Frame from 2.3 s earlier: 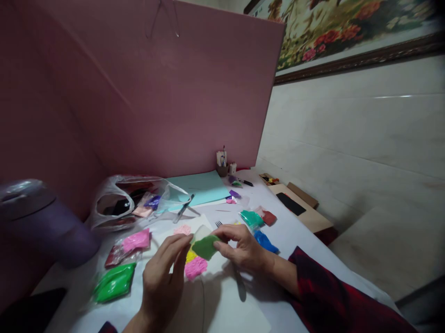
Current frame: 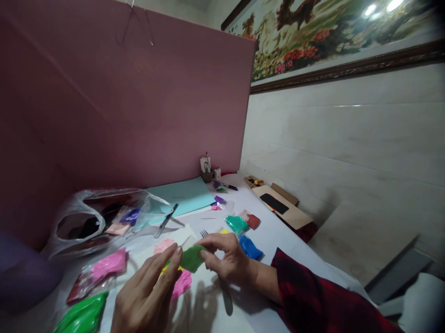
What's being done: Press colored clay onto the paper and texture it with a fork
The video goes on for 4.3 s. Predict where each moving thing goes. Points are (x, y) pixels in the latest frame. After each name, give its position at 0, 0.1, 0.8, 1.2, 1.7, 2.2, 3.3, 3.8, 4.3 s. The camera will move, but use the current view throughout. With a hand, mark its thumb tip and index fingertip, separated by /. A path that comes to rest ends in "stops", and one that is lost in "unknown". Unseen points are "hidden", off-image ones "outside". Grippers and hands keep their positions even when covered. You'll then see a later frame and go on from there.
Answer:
light green clay packet: (191, 257) (192, 258) (212, 227) stops
small pink clay piece: (216, 207) (216, 207) (216, 207) (224, 193) (180, 266) (185, 267) hidden hidden hidden
left hand: (165, 274)/(182, 256) (166, 274)/(181, 257) (167, 270)/(176, 253) (168, 269)/(176, 252) (178, 273)/(183, 255) (179, 274)/(184, 260) (155, 260)/(158, 254) (154, 258)/(157, 244) (154, 259)/(154, 250)
right hand: (201, 256)/(193, 253) (202, 252)/(195, 249) (215, 206)/(215, 210) (221, 194)/(220, 196) (178, 267)/(181, 265) (183, 261)/(180, 261) (199, 257)/(188, 258) stops

